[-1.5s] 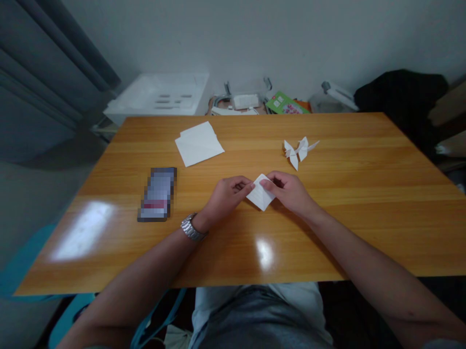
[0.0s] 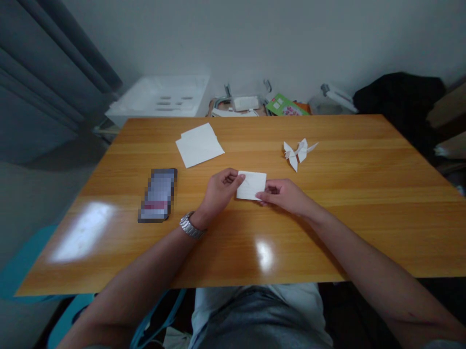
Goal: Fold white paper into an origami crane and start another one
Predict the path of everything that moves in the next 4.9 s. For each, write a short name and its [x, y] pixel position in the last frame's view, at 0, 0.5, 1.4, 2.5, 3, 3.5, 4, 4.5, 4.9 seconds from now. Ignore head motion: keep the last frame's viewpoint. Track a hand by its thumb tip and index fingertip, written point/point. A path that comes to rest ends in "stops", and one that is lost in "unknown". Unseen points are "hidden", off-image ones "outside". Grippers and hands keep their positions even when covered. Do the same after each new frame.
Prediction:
left hand: [245, 176]/[241, 181] [246, 185]/[248, 178] [253, 205]/[258, 190] [253, 198]/[252, 180] [250, 194]/[251, 181] [254, 196]/[255, 187] [252, 192]/[253, 189] [253, 197]/[254, 188] [259, 204]/[260, 192]
right hand: [255, 196]/[258, 198] [266, 182]/[258, 177] [267, 186]/[256, 185] [267, 188]/[257, 187] [264, 189]/[258, 187] [264, 185]/[263, 187] [264, 192]/[260, 190] [264, 186]/[263, 188] [264, 183]/[265, 187]

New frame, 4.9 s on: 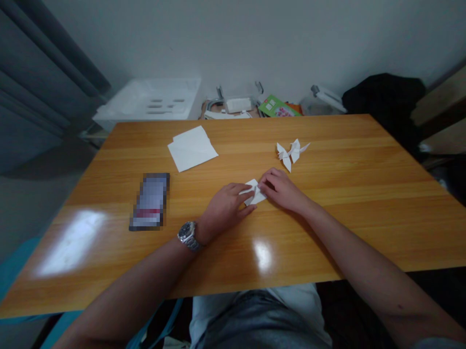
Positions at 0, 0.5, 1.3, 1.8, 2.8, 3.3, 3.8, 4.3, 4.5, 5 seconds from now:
left hand: [255, 207]/[255, 194] [255, 212]/[262, 199] [254, 214]/[260, 199] [255, 215]/[258, 199] [253, 221]/[260, 207] [252, 223]/[259, 212] [252, 222]/[262, 206] [251, 221]/[261, 207] [251, 221]/[260, 208] [249, 214]/[261, 206]

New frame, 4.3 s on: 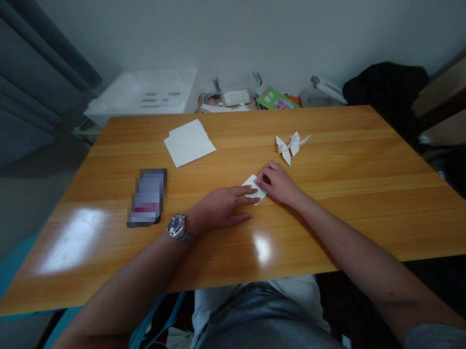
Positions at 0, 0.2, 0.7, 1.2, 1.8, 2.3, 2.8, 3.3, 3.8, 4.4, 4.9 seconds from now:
left hand: [250, 216]/[260, 202] [250, 215]/[259, 202] [247, 208]/[260, 200] [248, 211]/[258, 202] [249, 212]/[260, 202] [247, 217]/[258, 209] [249, 216]/[259, 197] [247, 212]/[256, 195] stops
right hand: [256, 179]/[260, 182] [256, 179]/[260, 182] [256, 179]/[259, 181] [256, 180]/[260, 182] [256, 179]/[260, 182] [256, 179]/[260, 181] [256, 179]/[259, 180] [257, 180]/[258, 177] [255, 181]/[258, 177] [257, 177]/[261, 175] [259, 171]/[261, 172]

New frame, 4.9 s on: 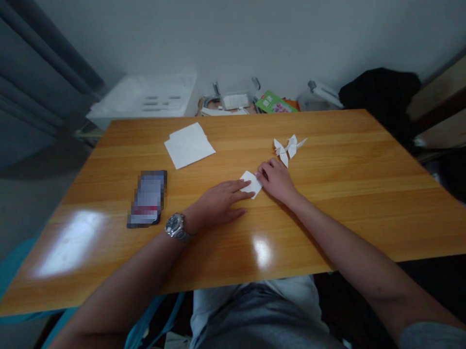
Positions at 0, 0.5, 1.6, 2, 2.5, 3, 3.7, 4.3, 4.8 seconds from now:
left hand: [245, 211]/[253, 195] [245, 212]/[254, 196] [245, 218]/[254, 199] [245, 217]/[254, 199] [247, 217]/[255, 198] [250, 214]/[256, 193] [249, 212]/[256, 190] [241, 196]/[244, 188] [243, 189]/[242, 187]
right hand: [257, 173]/[259, 175] [258, 172]/[261, 175] [253, 191]/[259, 179] [256, 176]/[260, 177] [257, 175]/[261, 178] [255, 177]/[260, 178] [256, 181]/[252, 176] [255, 184]/[247, 181] [253, 186]/[245, 186]

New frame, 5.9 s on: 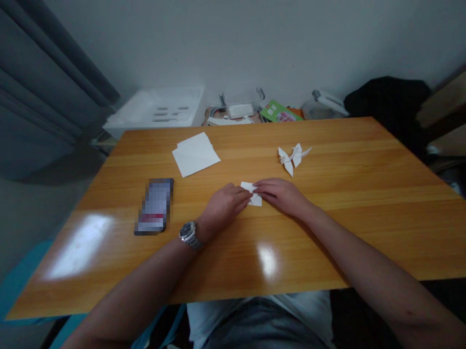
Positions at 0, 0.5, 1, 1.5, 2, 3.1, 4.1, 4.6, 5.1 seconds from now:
left hand: [250, 201]/[252, 198] [253, 210]/[257, 199] [254, 212]/[261, 200] [253, 210]/[262, 200] [250, 209]/[260, 200] [257, 212]/[262, 199] [253, 209]/[260, 199] [259, 213]/[265, 199] [259, 214]/[264, 201]
right hand: [259, 194]/[252, 194] [261, 190]/[255, 188] [261, 189]/[257, 184] [260, 187]/[257, 183] [260, 187]/[258, 182] [267, 189]/[259, 187] stops

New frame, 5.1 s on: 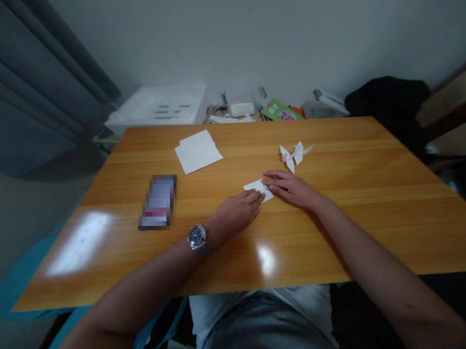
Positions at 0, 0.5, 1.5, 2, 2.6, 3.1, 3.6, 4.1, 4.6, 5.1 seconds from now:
small folded white paper: [258, 191] [259, 191] [258, 191] [258, 190] [257, 190] [258, 190] [256, 189] [250, 184] stops
left hand: [260, 210]/[265, 198] [260, 210]/[265, 197] [260, 210]/[266, 197] [259, 209]/[266, 197] [258, 210]/[267, 198] [258, 210]/[267, 198] [261, 211]/[264, 197] [250, 203]/[253, 191] [248, 207]/[252, 190] [249, 208]/[252, 189]
right hand: [270, 187]/[261, 182] [270, 188]/[260, 183] [269, 187]/[259, 178] [271, 188]/[260, 182] [273, 195]/[260, 190] [270, 186]/[261, 180] [269, 189]/[261, 180] [265, 196]/[257, 179] [261, 205]/[251, 184] [263, 202]/[252, 185]

